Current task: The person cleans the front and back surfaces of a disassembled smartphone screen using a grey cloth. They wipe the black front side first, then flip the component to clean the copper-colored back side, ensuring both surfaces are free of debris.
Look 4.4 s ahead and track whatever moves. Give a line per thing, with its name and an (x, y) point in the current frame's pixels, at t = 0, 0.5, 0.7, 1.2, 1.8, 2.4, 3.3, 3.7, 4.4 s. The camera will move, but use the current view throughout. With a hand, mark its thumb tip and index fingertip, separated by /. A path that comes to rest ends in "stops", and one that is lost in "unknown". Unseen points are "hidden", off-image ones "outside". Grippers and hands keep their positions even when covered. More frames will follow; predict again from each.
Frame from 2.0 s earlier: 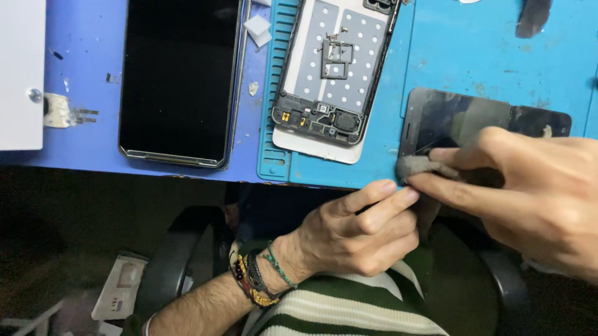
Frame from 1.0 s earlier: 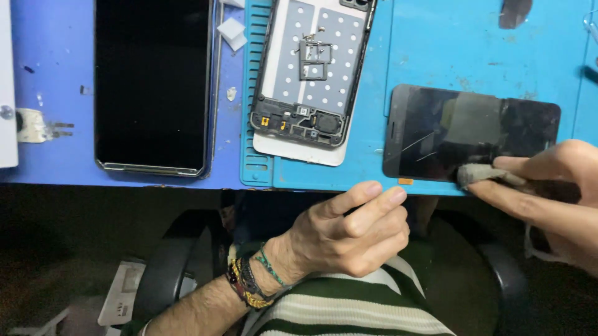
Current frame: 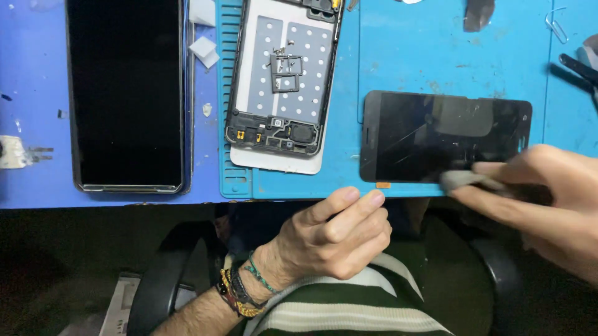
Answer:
grey cloth: (469, 180) (408, 151) (480, 151) (423, 137) (409, 114) (401, 110) (423, 110) (450, 112) (463, 111)
left hand: (387, 212)/(384, 220) (392, 207)/(406, 205) (395, 205)/(405, 203) (395, 206)/(404, 203) (394, 208)/(400, 208) (389, 207)/(403, 204) (389, 205)/(406, 199) (394, 202)/(413, 195) (392, 203)/(414, 197)
right hand: (488, 207)/(470, 186) (457, 176)/(412, 158) (488, 179)/(459, 160) (463, 160)/(419, 146) (453, 132)/(409, 122) (465, 134)/(406, 118) (456, 129)/(421, 116) (476, 142)/(440, 115) (471, 136)/(440, 121)

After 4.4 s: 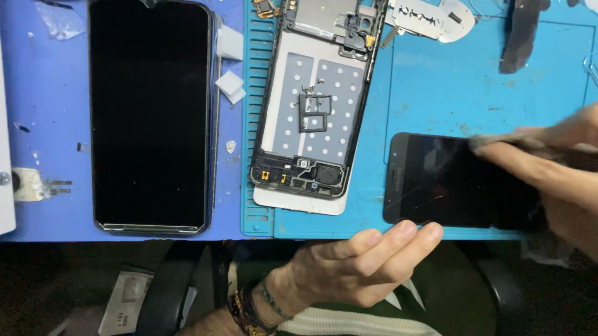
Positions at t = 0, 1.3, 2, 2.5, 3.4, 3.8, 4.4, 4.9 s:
grey cloth: (500, 142) (425, 137) (432, 147) (413, 197) outside (550, 197) (539, 178) (524, 184)
left hand: (418, 235)/(443, 234) (417, 237)/(441, 232) (415, 237)/(439, 230) (413, 246)/(433, 236) (438, 266)/(453, 280) (527, 259)/(551, 160) (502, 237)/(523, 138) (506, 225)/(530, 138)
right hand: (506, 168)/(474, 150) (473, 162)/(422, 146) (464, 178)/(421, 163) (453, 209)/(405, 189) (589, 213)/outside (580, 241)/(543, 202) (590, 232)/(552, 173) (544, 231)/(512, 188)

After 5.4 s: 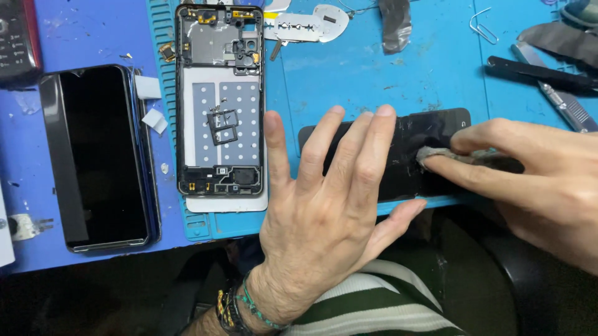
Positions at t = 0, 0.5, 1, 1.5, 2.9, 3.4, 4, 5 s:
grey cloth: (441, 155) (447, 151) (438, 153) (426, 149) (490, 98) (553, 139) (567, 130) (407, 295)
smartphone screen panel with copper back: (394, 157) (394, 157) (394, 157) (394, 157) (394, 157) (398, 158) (451, 151) (413, 113)
left hand: (424, 197)/(385, 115) (423, 199)/(385, 117) (423, 201)/(386, 117) (421, 201)/(387, 119) (420, 206)/(377, 124) (424, 203)/(395, 92) (473, 172)/(492, 165) (402, 316)/(425, 245)
right hand: (482, 186)/(428, 155) (492, 177)/(432, 155) (490, 176)/(422, 153) (470, 169)/(408, 151) (523, 141)/(467, 95) (561, 136)/(572, 111) (554, 121)/(576, 103) (443, 314)/(437, 312)

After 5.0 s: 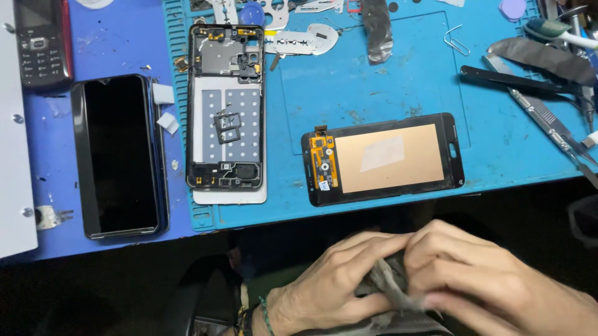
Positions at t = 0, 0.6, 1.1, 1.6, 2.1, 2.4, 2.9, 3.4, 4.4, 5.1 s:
grey cloth: (392, 289) (355, 216) (382, 250) (393, 214) (371, 261) (230, 315) outside outside outside outside
clear spray bottle: hidden outside outside outside outside outside outside (290, 62) (290, 310) (90, 7)
left hand: (389, 310)/(407, 240) (351, 237)/(351, 218) (343, 236)/(355, 238) (374, 259)/(371, 249) (321, 296)/(298, 271) (250, 309)/(219, 299) outside outside/(54, 317) outside outside
right hand: (426, 306)/(420, 304) (382, 214)/(380, 200) unknown

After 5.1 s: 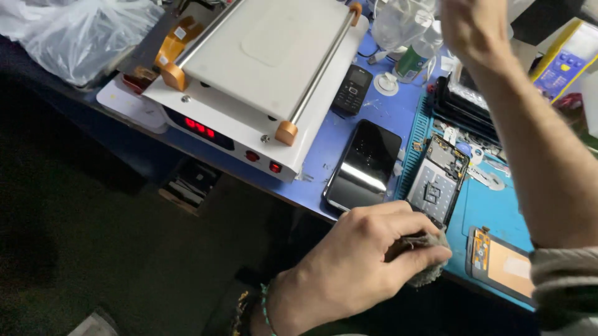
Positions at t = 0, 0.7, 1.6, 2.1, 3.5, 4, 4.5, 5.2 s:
grey cloth: (420, 257) (430, 244) (502, 330) (498, 333) (559, 326) (535, 322) (536, 320) (554, 330)
clear spray bottle: (415, 130) (394, 18) (394, 18) (394, 18) hidden hidden hidden hidden
left hand: (441, 258)/(433, 247) (456, 245)/(451, 232) (500, 303)/(486, 283) (499, 328)/(500, 330) (515, 301)/(523, 306) (516, 302)/(525, 309) (515, 305)/(522, 309) (515, 310)/(523, 313)

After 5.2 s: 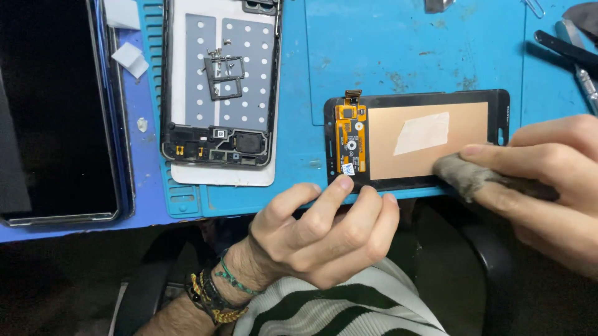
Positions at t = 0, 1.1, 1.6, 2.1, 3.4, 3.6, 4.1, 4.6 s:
grey cloth: (467, 176) (442, 174) (402, 180) (488, 166) (478, 181) (447, 187) (481, 182) (408, 192)
left hand: (382, 198)/(392, 201) (382, 201)/(394, 203) (379, 199)/(391, 203) (380, 196)/(394, 202) (375, 201)/(388, 204) (378, 202)/(389, 204) (357, 203)/(368, 232) (352, 209)/(356, 224)
right hand: (485, 203)/(467, 188) (470, 196)/(453, 182) (444, 210)/(422, 186) (503, 200)/(483, 185) (500, 207)/(491, 197) (472, 209)/(461, 200) (487, 212)/(458, 188) (433, 216)/(423, 206)

